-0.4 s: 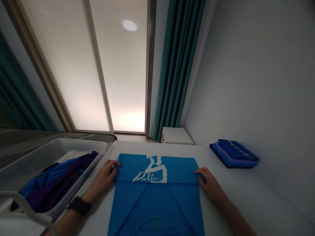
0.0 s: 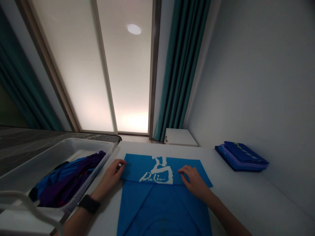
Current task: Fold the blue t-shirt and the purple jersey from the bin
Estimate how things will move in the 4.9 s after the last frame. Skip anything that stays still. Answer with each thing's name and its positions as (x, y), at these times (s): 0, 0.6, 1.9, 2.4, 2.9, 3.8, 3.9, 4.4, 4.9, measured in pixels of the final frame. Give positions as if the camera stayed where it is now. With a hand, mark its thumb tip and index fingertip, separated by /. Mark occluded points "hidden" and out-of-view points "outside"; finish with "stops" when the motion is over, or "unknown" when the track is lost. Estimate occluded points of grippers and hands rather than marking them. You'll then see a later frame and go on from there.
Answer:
left hand: (125, 165)/(127, 165) (123, 162)/(125, 162) (125, 156)/(131, 153) (126, 152)/(126, 158) (126, 155)/(127, 154) (144, 166)/(145, 156) (145, 167)/(145, 157) (145, 168)/(144, 157) (150, 172)/(150, 159)
right hand: (182, 175)/(177, 174) (124, 178)/(128, 171) (132, 162)/(132, 163) (127, 180)/(123, 175) (119, 195)/(116, 180) (151, 171)/(153, 160) (158, 169)/(161, 159) (167, 167)/(170, 158) (171, 168)/(173, 159)

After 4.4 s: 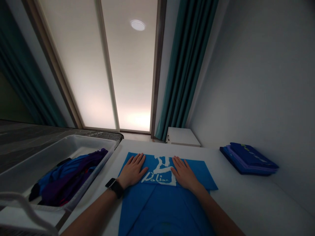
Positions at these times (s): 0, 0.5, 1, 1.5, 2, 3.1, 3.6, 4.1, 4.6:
left hand: (147, 168)/(147, 156) (153, 171)/(153, 158) (135, 161)/(132, 152) (154, 171)/(153, 159) (139, 166)/(142, 155) (143, 168)/(145, 157) (141, 165)/(140, 155) (138, 162)/(136, 153) (155, 166)/(153, 156)
right hand: (171, 167)/(173, 158) (174, 168)/(176, 159) (174, 169)/(176, 160) (174, 168)/(177, 159) (172, 167)/(176, 157) (178, 167)/(180, 158) (188, 166)/(190, 158) (194, 168)/(195, 160) (194, 167)/(194, 159)

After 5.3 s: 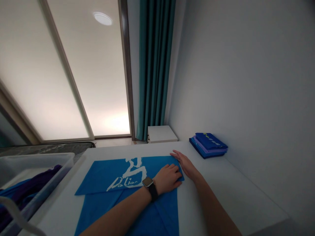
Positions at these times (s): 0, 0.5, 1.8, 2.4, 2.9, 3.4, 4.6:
left hand: (181, 183)/(181, 178) (184, 179)/(183, 180) (170, 170)/(172, 170) (171, 185)/(171, 183) (171, 184)/(171, 182) (170, 184)/(169, 182) (122, 176)/(122, 163)
right hand: (178, 151)/(172, 150) (182, 150)/(176, 150) (176, 155)/(173, 152) (174, 155)/(172, 155) (178, 154)/(175, 153) (170, 161)/(163, 157) (157, 166)/(159, 158)

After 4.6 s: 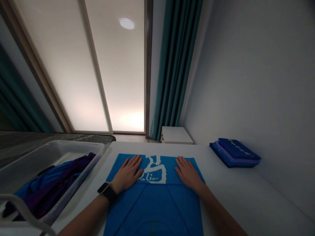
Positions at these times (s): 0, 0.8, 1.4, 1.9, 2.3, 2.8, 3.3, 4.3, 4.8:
left hand: (143, 170)/(143, 158) (134, 166)/(133, 155) (137, 164)/(135, 154) (150, 174)/(150, 161) (140, 166)/(141, 156) (141, 169)/(141, 158) (142, 170)/(142, 159) (137, 157)/(140, 152) (137, 154)/(137, 154)
right hand: (176, 166)/(177, 158) (177, 166)/(179, 157) (176, 164)/(179, 154) (177, 165)/(177, 157) (195, 161)/(194, 156) (195, 162)/(192, 155) (195, 161)/(192, 155) (177, 164)/(180, 155) unknown

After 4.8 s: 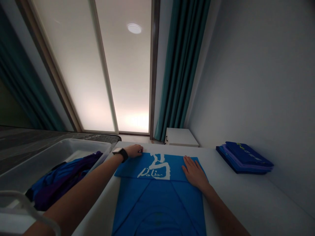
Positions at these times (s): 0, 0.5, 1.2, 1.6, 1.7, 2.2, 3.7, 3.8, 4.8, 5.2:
blue t-shirt with white print: (160, 191) (160, 191) (159, 190) (160, 189) (160, 189) (160, 183) (158, 186) (158, 187) (158, 190) (158, 190)
left hand: (141, 154)/(141, 154) (139, 155)/(139, 152) (133, 155)/(133, 154) (126, 155)/(126, 154) (127, 154)/(126, 153) (130, 147)/(129, 147) (113, 178)/(114, 179) (111, 181)/(113, 182) (110, 180)/(109, 181) (114, 186)/(113, 185)

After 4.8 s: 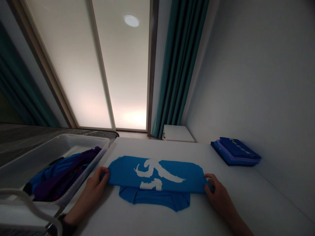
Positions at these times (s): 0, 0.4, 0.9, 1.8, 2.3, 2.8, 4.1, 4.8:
blue t-shirt with white print: (156, 181) (156, 181) (157, 173) (158, 164) (160, 165) stops
left hand: (110, 173)/(109, 174) (114, 178)/(112, 178) (118, 170)/(117, 171) (121, 160)/(121, 161) (117, 154)/(121, 159) (118, 155)/(123, 154) (127, 146)/(128, 145) (125, 149)/(126, 148)
right hand: (205, 184)/(203, 179) (203, 187)/(200, 183) (200, 177)/(197, 174) (196, 165)/(193, 162) (136, 166)/(135, 164) (132, 149)/(131, 152) (125, 173)/(123, 164) (134, 160)/(133, 152)

